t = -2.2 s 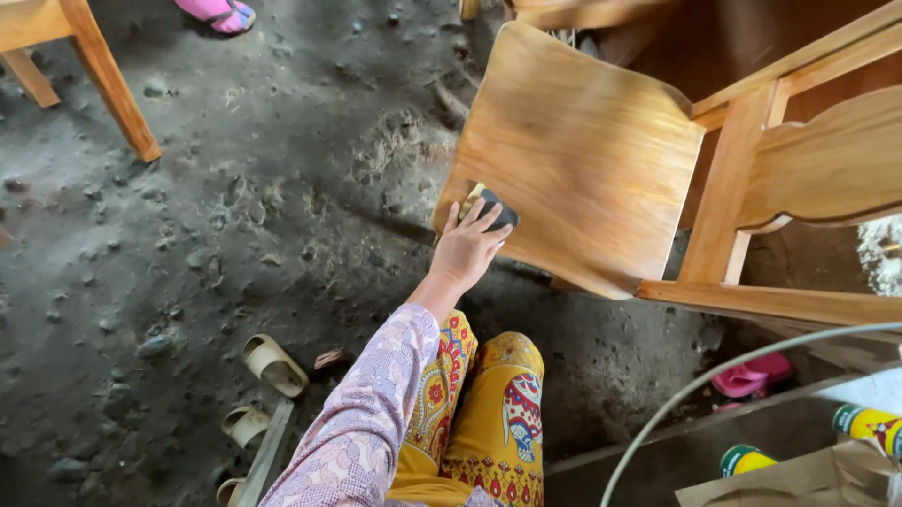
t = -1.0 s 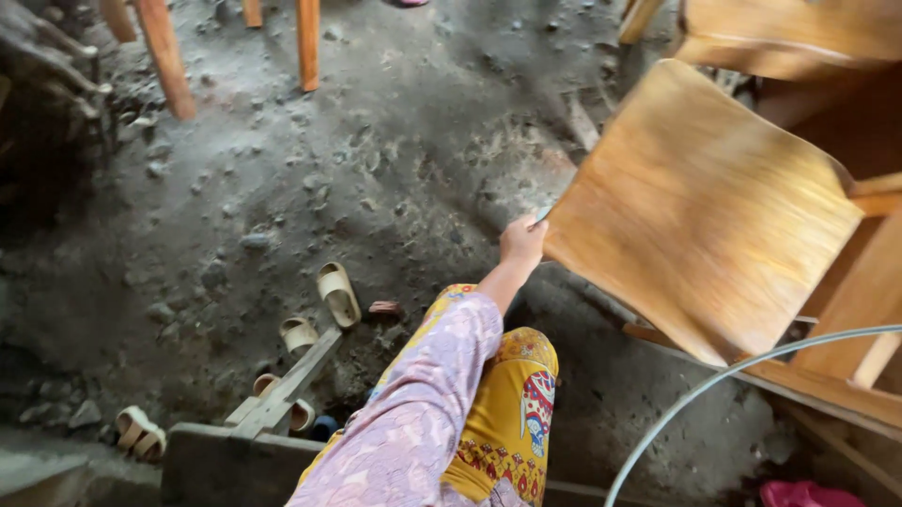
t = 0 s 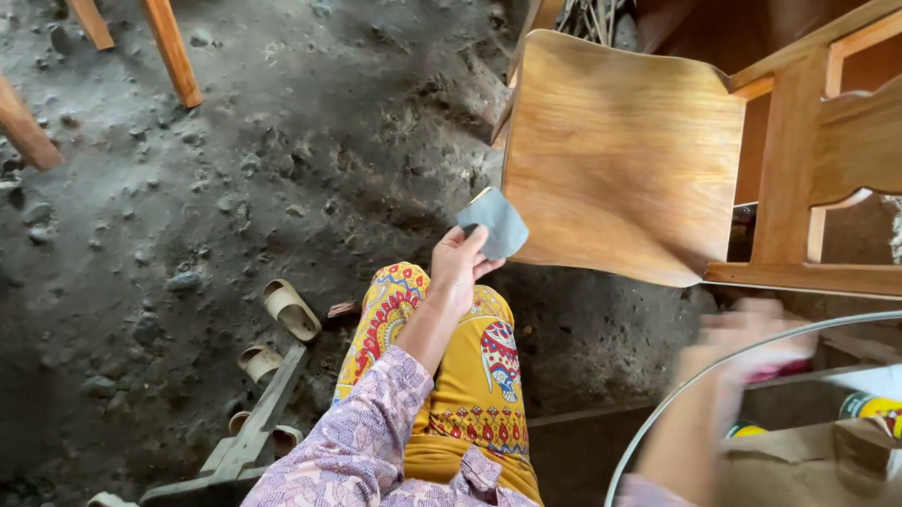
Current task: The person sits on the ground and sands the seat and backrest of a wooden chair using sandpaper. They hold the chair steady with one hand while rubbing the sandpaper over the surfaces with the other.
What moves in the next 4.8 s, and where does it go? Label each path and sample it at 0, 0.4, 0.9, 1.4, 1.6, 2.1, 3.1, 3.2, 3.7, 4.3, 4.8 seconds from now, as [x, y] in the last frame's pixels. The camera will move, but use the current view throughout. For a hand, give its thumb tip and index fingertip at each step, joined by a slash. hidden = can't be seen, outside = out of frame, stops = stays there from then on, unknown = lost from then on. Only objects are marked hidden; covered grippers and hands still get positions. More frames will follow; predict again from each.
wooden chair: [662, 169] [656, 174] [650, 173] [646, 186] [640, 190] [619, 194] [638, 197] [635, 195] [642, 185] [638, 184] [645, 195]
smooth gray sandpaper pad: [493, 224] [443, 253] [298, 317] [255, 357] [269, 343] [341, 299] [473, 203] [482, 164] [514, 98] [511, 118] [509, 121]
left hand: [485, 230]/[486, 227] [450, 248]/[435, 231] [287, 313]/[294, 307] [236, 357]/[243, 348] [251, 345]/[256, 344] [346, 304]/[338, 288] [461, 200]/[469, 215] [472, 161]/[475, 169] [507, 92]/[495, 124] [494, 117]/[489, 120] [493, 118]/[487, 125]
right hand: [675, 307]/[679, 316] [571, 244]/[559, 259] [572, 234]/[572, 260] [578, 239]/[571, 256] [578, 253]/[570, 259] [576, 290]/[575, 298] [573, 321]/[577, 320] [577, 324]/[580, 326] [602, 309]/[599, 310] [580, 291]/[598, 308] [592, 305]/[603, 312]

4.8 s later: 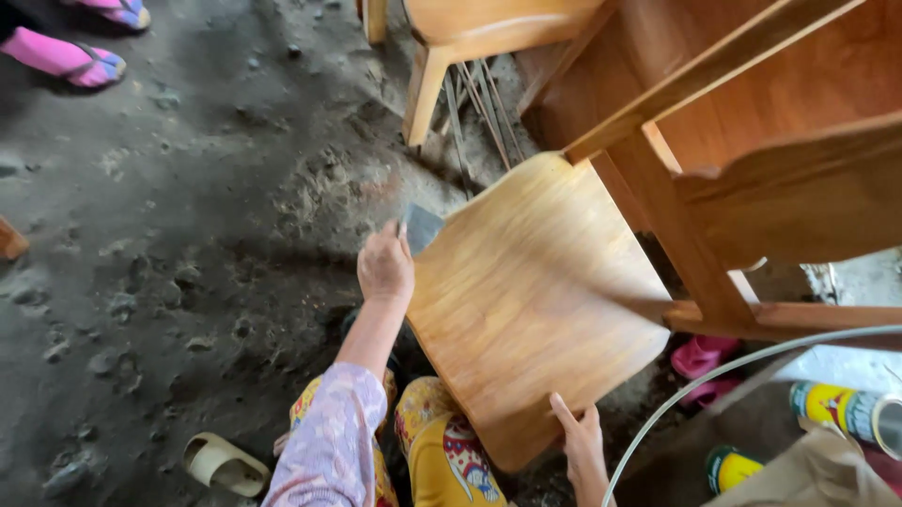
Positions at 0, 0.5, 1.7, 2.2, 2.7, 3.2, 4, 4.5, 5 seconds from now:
wooden chair: [578, 279] [592, 289] [565, 261] [555, 261] [594, 264] [582, 279] stops
smooth gray sandpaper pad: [420, 228] [442, 273] [486, 266] [477, 251] [468, 250] [405, 360] [499, 438] [493, 427] [470, 418]
worn gray and yellow sandpaper piece: outside outside outside outside [460, 110] [534, 361] [595, 437] [571, 405] [634, 378]
left hand: [401, 231]/[397, 236] [423, 283]/[423, 282] [486, 274]/[471, 260] [465, 262]/[459, 241] [451, 253]/[448, 256] [411, 355]/[413, 346] [473, 439]/[481, 476] [479, 422]/[481, 449] [460, 423]/[465, 442]
right hand: [556, 396]/[567, 394] [601, 387]/[617, 391] outside outside [462, 131]/[465, 124] [545, 357]/[548, 352] [608, 440]/[605, 434] [577, 418]/[581, 404] [641, 388]/[648, 392]

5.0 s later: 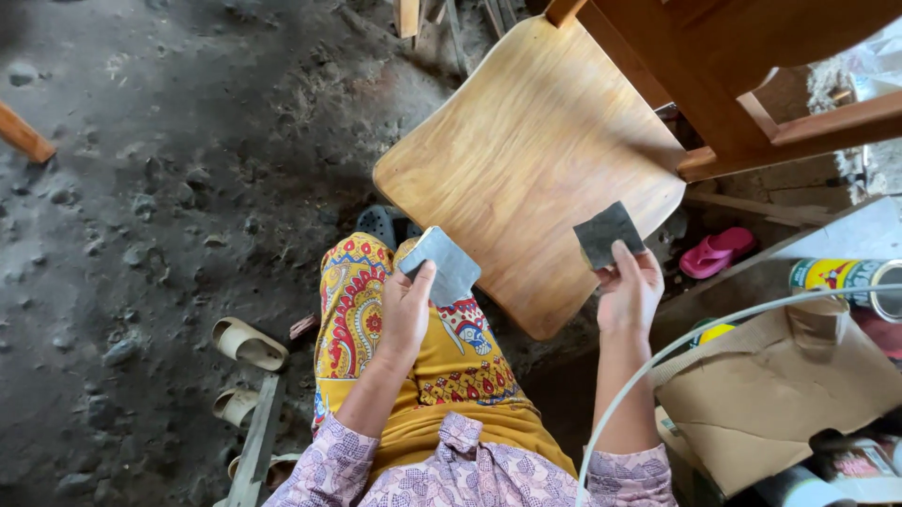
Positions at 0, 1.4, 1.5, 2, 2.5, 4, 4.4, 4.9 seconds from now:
smooth gray sandpaper pad: [440, 265] [456, 282] [454, 279] [496, 293] [592, 237] [567, 275] [643, 203] [617, 238]
worn gray and yellow sandpaper piece: [609, 235] [552, 230] [552, 230] [552, 230] [552, 230] [438, 145] stops
left hand: [430, 269]/[434, 285] [443, 280]/[455, 291] [441, 278]/[457, 289] [474, 283]/[486, 305] [450, 268]/[465, 254] [463, 183]/[455, 147] stops
right hand: [614, 243]/[621, 246] [555, 265]/[587, 232] [535, 279]/[558, 250] [514, 288]/[511, 288] [596, 244]/[604, 251] [545, 287]/[555, 263] [622, 215]/[637, 194] [579, 253]/[594, 232]

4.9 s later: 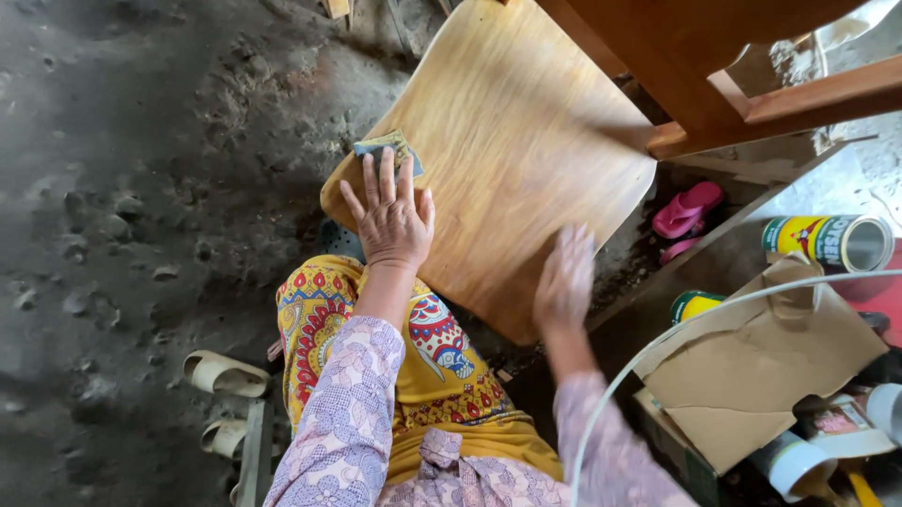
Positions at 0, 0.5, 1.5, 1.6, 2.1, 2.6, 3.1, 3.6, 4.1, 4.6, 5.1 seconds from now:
smooth gray sandpaper pad: [590, 231] [567, 273] [552, 274] [554, 276] [528, 301] [535, 285] [544, 271] [553, 258] [545, 255] [543, 219] [531, 256]
right hand: [553, 253]/[566, 229] [540, 279]/[554, 253] [574, 253]/[577, 239] [579, 231]/[582, 230] [543, 244]/[544, 266] [553, 225]/[551, 248] [591, 174]/[590, 190] [565, 200]/[568, 222] [554, 197]/[556, 214] [554, 159]/[554, 178] [503, 240]/[510, 266]

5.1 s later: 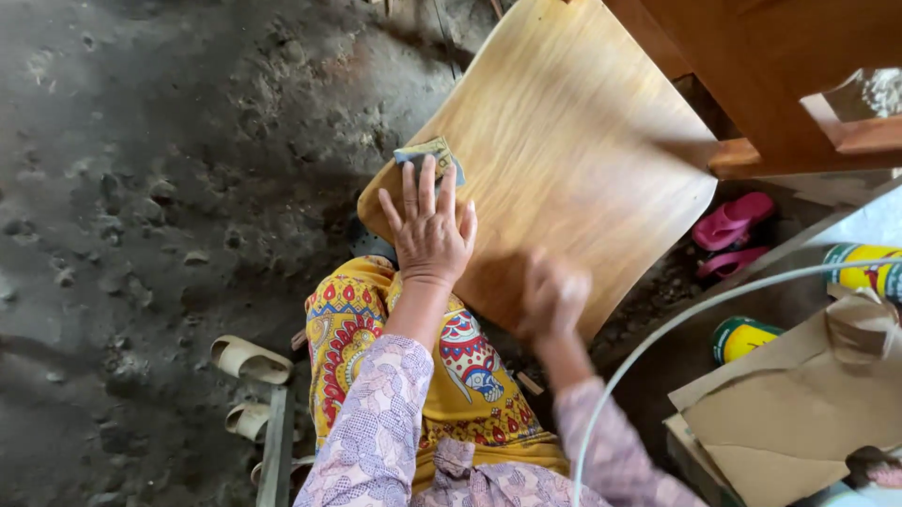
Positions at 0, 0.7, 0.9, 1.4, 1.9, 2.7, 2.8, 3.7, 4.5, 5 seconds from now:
smooth gray sandpaper pad: [570, 272] [547, 330] [541, 348] [639, 205] [612, 217] [575, 234] [544, 305] [572, 293] [592, 245] [619, 264]
right hand: [542, 254]/[547, 281] [643, 191]/[639, 209] [548, 281]/[551, 308] [676, 143]/[664, 165] [525, 253]/[527, 277] [600, 172]/[596, 193] [557, 238]/[558, 266] [590, 228]/[590, 253] [617, 188]/[614, 205] [647, 206]/[646, 229]

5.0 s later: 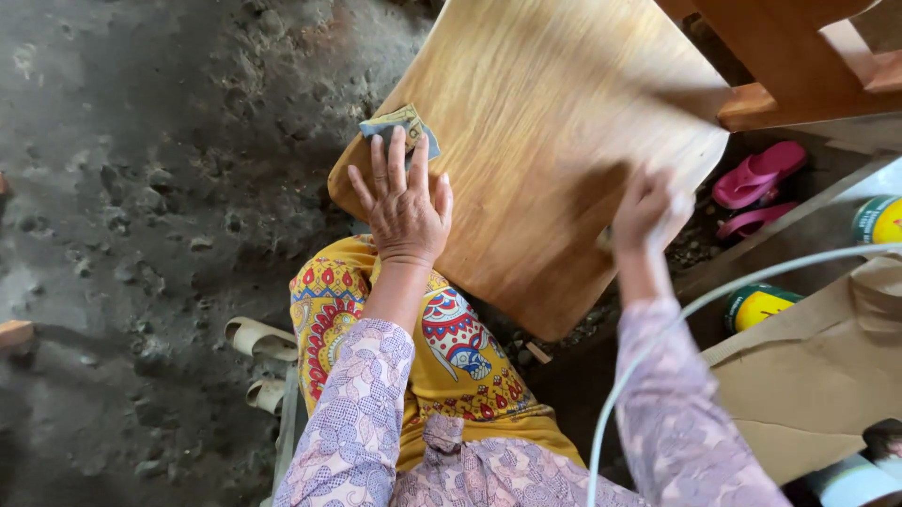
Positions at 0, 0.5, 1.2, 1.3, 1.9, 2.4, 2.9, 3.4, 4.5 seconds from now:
smooth gray sandpaper pad: [615, 232] [532, 319] [575, 276] [533, 324] [644, 139] [533, 267] [616, 142] [544, 280] [636, 141]
right hand: [644, 167]/[644, 193] [551, 249]/[552, 277] [603, 209]/[610, 222] [546, 250]/[553, 272] [677, 66]/[682, 91] [537, 194]/[545, 220] [652, 62]/[644, 80] [551, 211]/[557, 241] [611, 137]/[641, 112]

